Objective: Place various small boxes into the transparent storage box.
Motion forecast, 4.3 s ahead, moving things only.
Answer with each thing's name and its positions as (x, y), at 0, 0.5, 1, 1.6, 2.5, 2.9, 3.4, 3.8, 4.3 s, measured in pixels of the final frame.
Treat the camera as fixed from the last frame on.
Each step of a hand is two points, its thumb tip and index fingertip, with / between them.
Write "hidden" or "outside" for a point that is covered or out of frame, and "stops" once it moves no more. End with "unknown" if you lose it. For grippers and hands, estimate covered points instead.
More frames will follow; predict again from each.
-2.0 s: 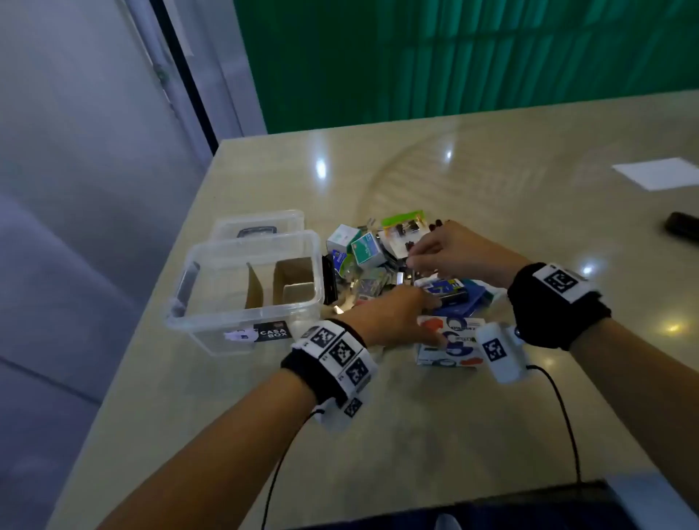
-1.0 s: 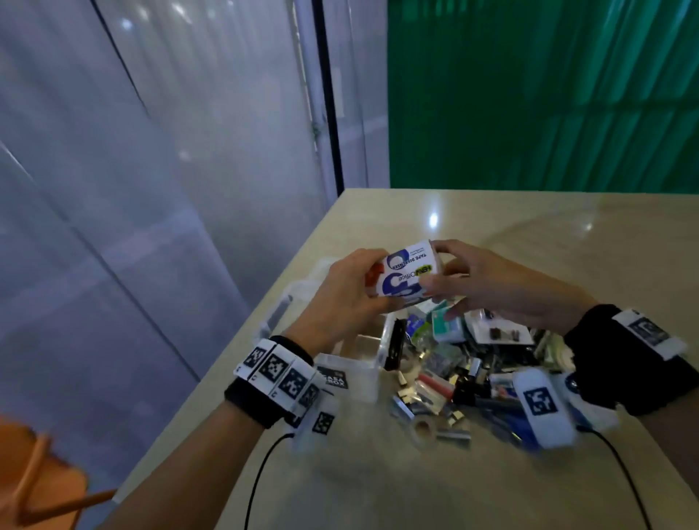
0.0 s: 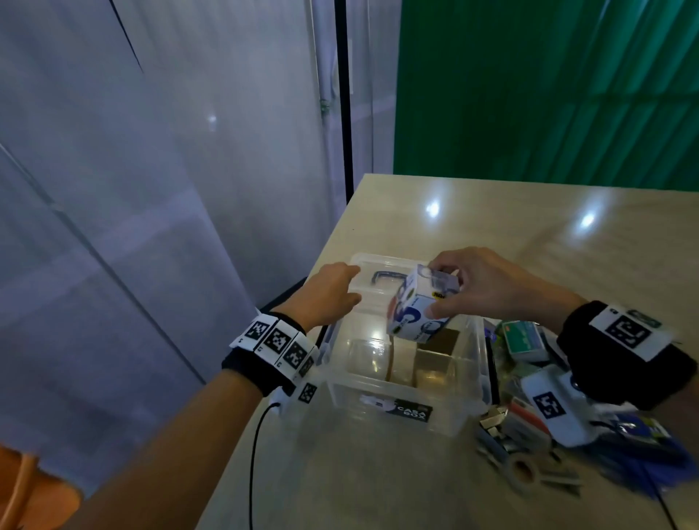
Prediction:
white carton with blue and orange print: (422, 303) (365, 322) (365, 339) (372, 335) (381, 327) stops
small teal and white box: (524, 341) (524, 341) (524, 341) (524, 341) hidden hidden (477, 279) (378, 309) (362, 328)
left hand: (360, 295)/(358, 268) (347, 310)/(347, 284) (366, 312)/(358, 301) (492, 279)/(483, 270) (544, 361)/(533, 340) (537, 348)/(536, 320) (504, 315)/(500, 252) (356, 329)/(356, 286) (352, 334)/(354, 309)
right hand: (427, 313)/(430, 285) (367, 323)/(375, 302) (360, 336)/(370, 307) (508, 276)/(516, 282) (630, 347)/(639, 362) (622, 328)/(627, 340) (477, 281)/(473, 264) (372, 314)/(376, 296) (352, 333)/(358, 312)

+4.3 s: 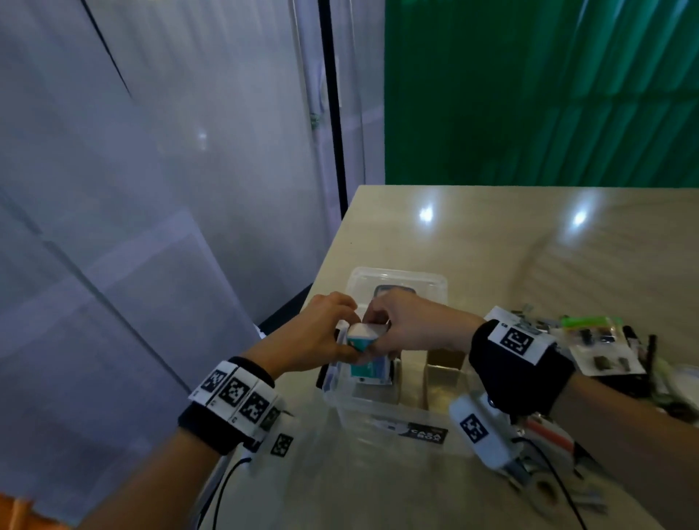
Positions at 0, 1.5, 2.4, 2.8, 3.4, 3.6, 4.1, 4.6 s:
small teal and white box: (368, 350) (366, 376) (359, 375) stops
small white box with teal stripe: (505, 327) (505, 327) (505, 327) (516, 321) (533, 311) (542, 295) (498, 285) (387, 333)
left hand: (360, 358)/(359, 330) (374, 359)/(370, 327) (533, 321)/(518, 311) (526, 324)/(526, 319) (531, 312)/(525, 298) (550, 310)/(536, 273) (480, 277)/(483, 281) (358, 344)/(366, 339)
right hand: (359, 358)/(364, 334) (388, 368)/(398, 359) (581, 321)/(591, 322) (604, 328)/(608, 328) (608, 314)/(605, 310) (584, 313)/(565, 281) (512, 303)/(497, 288) (405, 338)/(394, 324)

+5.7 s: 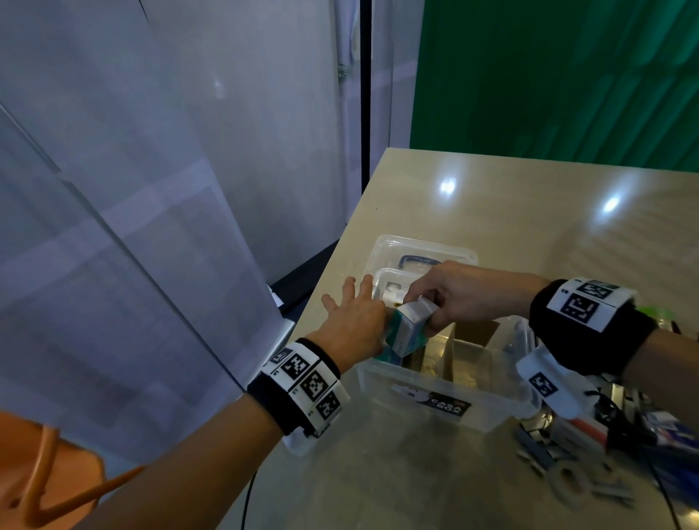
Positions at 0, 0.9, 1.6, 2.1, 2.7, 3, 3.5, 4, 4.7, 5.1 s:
small white box with teal stripe: (408, 327) (409, 334) (416, 338) (405, 337) (396, 343) (399, 344) (393, 349) (401, 352) stops
binder clip pack with green header: (643, 338) (643, 338) (643, 338) (643, 338) (643, 338) (643, 338) (643, 338) (643, 338) (643, 338) (662, 343)
left hand: (381, 353)/(384, 322) (386, 348)/(372, 312) (393, 346)/(373, 311) (376, 333)/(367, 310) (375, 327)/(375, 315) (382, 324)/(385, 318) (389, 353)/(377, 335) (411, 330)/(397, 321) (626, 316)/(611, 317) (668, 356)/(657, 326)
right hand: (422, 331)/(403, 317) (424, 335)/(397, 320) (430, 338)/(399, 324) (420, 337)/(394, 322) (409, 349)/(381, 332) (411, 339)/(382, 321) (405, 343)/(387, 335) (436, 322)/(422, 313) (674, 310)/(669, 309) outside/(693, 320)

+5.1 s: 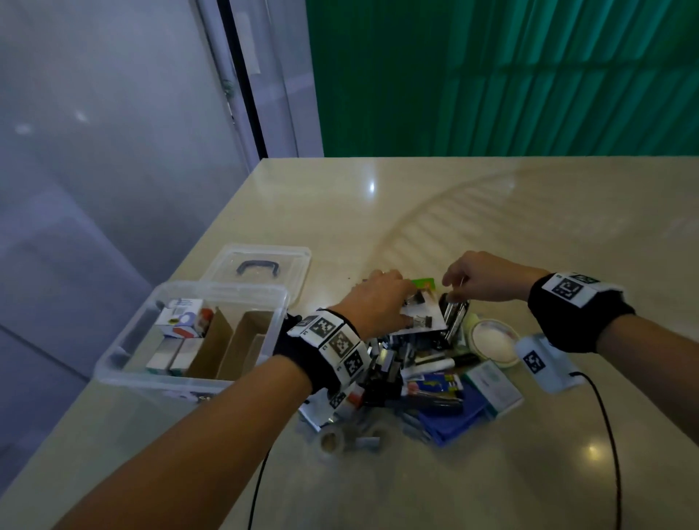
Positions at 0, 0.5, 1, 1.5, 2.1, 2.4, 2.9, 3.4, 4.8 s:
small white box with teal edges: (494, 388) (494, 388) (494, 388) (495, 390) (405, 317) (246, 290) (151, 325) (130, 350) (126, 361)
binder clip pack with green header: (422, 308) (413, 297) (401, 298) (391, 301) stops
left hand: (406, 318)/(408, 294) (391, 295)/(390, 302) (388, 319)/(395, 314) (451, 366)/(446, 359) (375, 318)/(370, 306) (256, 287)/(242, 276) (135, 338)/(136, 306) (131, 316)/(140, 314) (142, 322)/(148, 314)
right hand: (444, 295)/(443, 284) (459, 301)/(464, 297) (461, 351)/(473, 348) (489, 405)/(473, 358) (413, 343)/(388, 299) (251, 324)/(240, 273) (145, 332)/(157, 309) (133, 358)/(152, 342) (122, 368)/(142, 365)

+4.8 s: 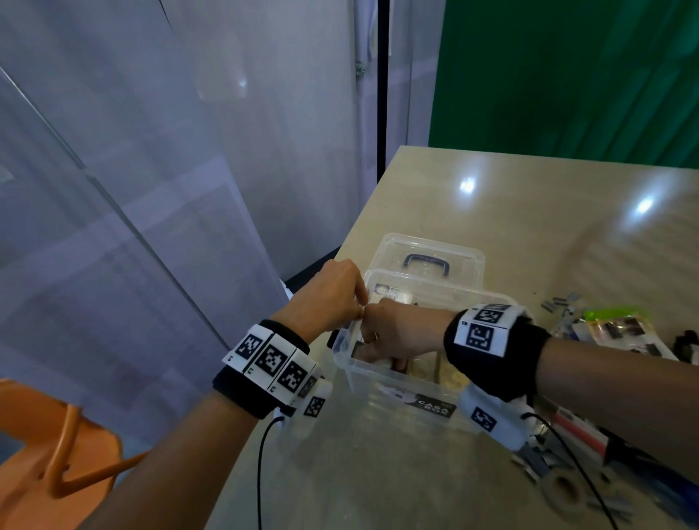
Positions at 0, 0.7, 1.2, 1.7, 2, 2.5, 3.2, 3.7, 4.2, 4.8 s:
small white box with teal edges: (360, 350) (376, 341) hidden hidden hidden hidden hidden hidden hidden hidden
small clear case with red label: (579, 434) (579, 434) (579, 434) (579, 434) (579, 434) (592, 438) (609, 444) (647, 362) (586, 343) (551, 333)
small clear case with gray-green label: (559, 383) (559, 383) (559, 383) (559, 383) (559, 383) (559, 383) (559, 383) hidden hidden (577, 396)
left hand: (366, 309)/(367, 301) (362, 346)/(365, 320) (367, 345)/(370, 317) (449, 317)/(441, 297) (565, 334)/(554, 316) (625, 428)/(613, 398) (617, 458)/(595, 420) (673, 403)/(644, 326) (610, 384)/(586, 311) (562, 366)/(553, 297)
right hand: (355, 356)/(375, 357) (383, 359)/(396, 357) (384, 360)/(397, 356) (488, 320)/(494, 322) (611, 342)/(620, 346) (665, 431)/(671, 437) (677, 406)/(667, 403) (622, 359)/(628, 369) (554, 396)/(550, 349) (575, 421)/(569, 396)

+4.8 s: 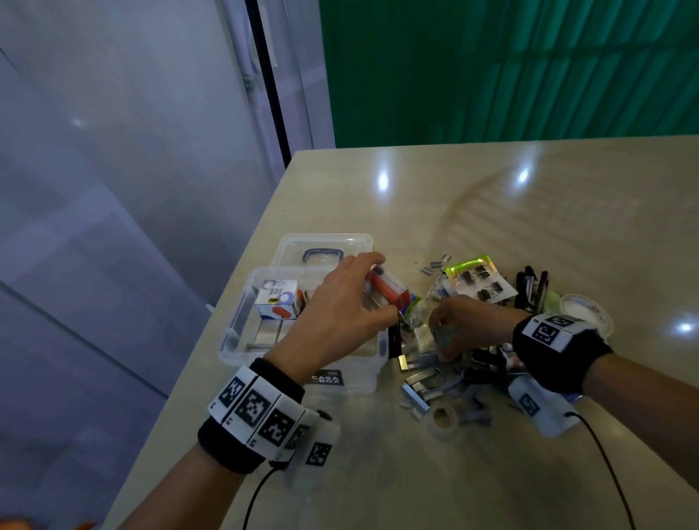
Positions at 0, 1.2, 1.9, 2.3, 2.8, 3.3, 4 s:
small clear case with red label: (389, 286) (233, 285) (353, 274) (414, 272) (387, 271) (313, 274) (228, 322)
small clear case with gray-green label: (442, 337) (258, 331) (275, 326) (287, 323) (287, 323) hidden hidden
clear packet with blue and green header: (413, 309) (413, 309) (413, 309) (413, 309) (415, 313) (382, 254) (271, 314)
left hand: (399, 311)/(388, 257) (242, 293)/(228, 262) (362, 286)/(356, 247) (424, 283)/(414, 249) (399, 280)/(383, 247) (324, 284)/(307, 249) (248, 339)/(239, 296)
right hand: (444, 358)/(439, 339) (267, 342)/(270, 318) (408, 269)/(416, 269) (429, 307)/(422, 287) (424, 317)/(418, 310) (381, 256)/(372, 239) (268, 309)/(263, 294)

